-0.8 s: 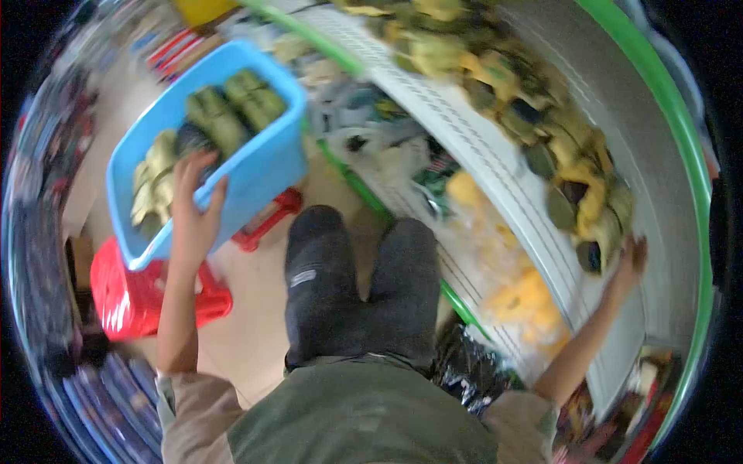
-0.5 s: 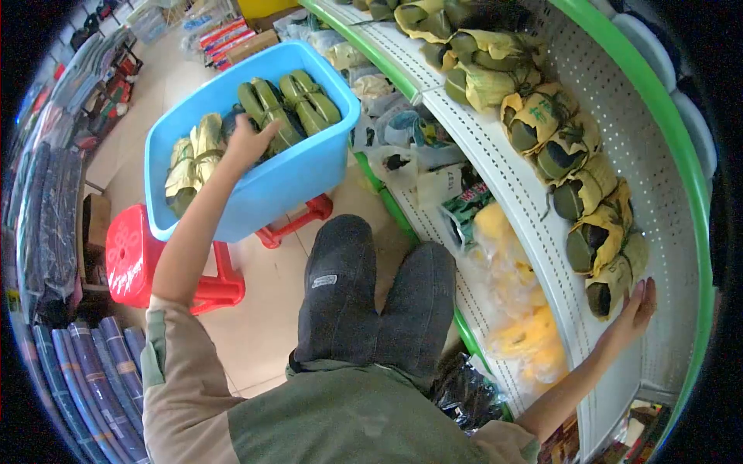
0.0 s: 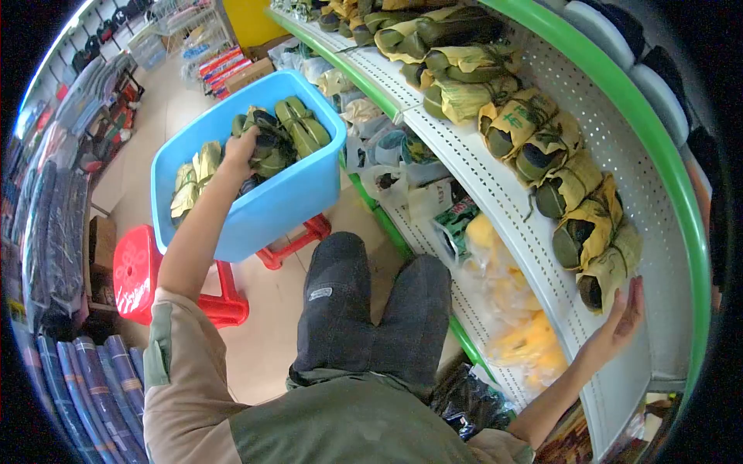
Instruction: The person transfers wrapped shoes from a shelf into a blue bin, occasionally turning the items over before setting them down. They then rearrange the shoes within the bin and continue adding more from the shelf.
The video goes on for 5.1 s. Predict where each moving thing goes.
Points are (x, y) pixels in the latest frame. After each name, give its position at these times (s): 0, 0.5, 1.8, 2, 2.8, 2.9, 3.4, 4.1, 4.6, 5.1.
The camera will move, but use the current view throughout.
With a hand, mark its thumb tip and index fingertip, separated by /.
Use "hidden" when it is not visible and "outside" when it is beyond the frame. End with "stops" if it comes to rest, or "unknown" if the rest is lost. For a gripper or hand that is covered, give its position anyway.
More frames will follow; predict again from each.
tied pair of olive green shoes with black soles: (268, 142) (284, 122) (626, 308) stops
tied pair of olive green shoes with black soles: (302, 125) (302, 125) (302, 125) (302, 125) (302, 125) (302, 125) (287, 128) (529, 246) (642, 367) (636, 347)
left hand: (258, 130)/(253, 137) (240, 157)/(241, 135) (392, 291)/(406, 268) (399, 285)/(409, 264) (292, 128)/(286, 132) (310, 123)/(302, 134) (276, 103)/(291, 112) (473, 364)/(471, 279) (451, 334)/(467, 309) (427, 313)/(436, 293)
right hand: (623, 296)/(637, 282) (543, 297)/(556, 278) (633, 318)/(633, 315) (634, 314)/(635, 311) (651, 330)/(657, 324) (649, 327)/(656, 320) (640, 341)/(648, 330) (486, 345)/(523, 313) (636, 384)/(637, 386) (640, 352)/(637, 353)

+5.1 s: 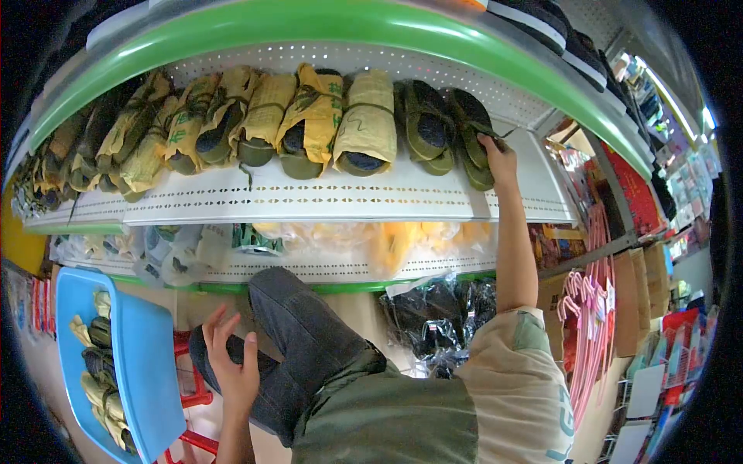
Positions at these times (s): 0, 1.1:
tied pair of olive green shoes with black soles: (475, 137) (417, 143)
left hand: (250, 338)/(239, 319) (110, 394)/(101, 407)
right hand: (482, 136)/(482, 139) (449, 127)/(457, 110)

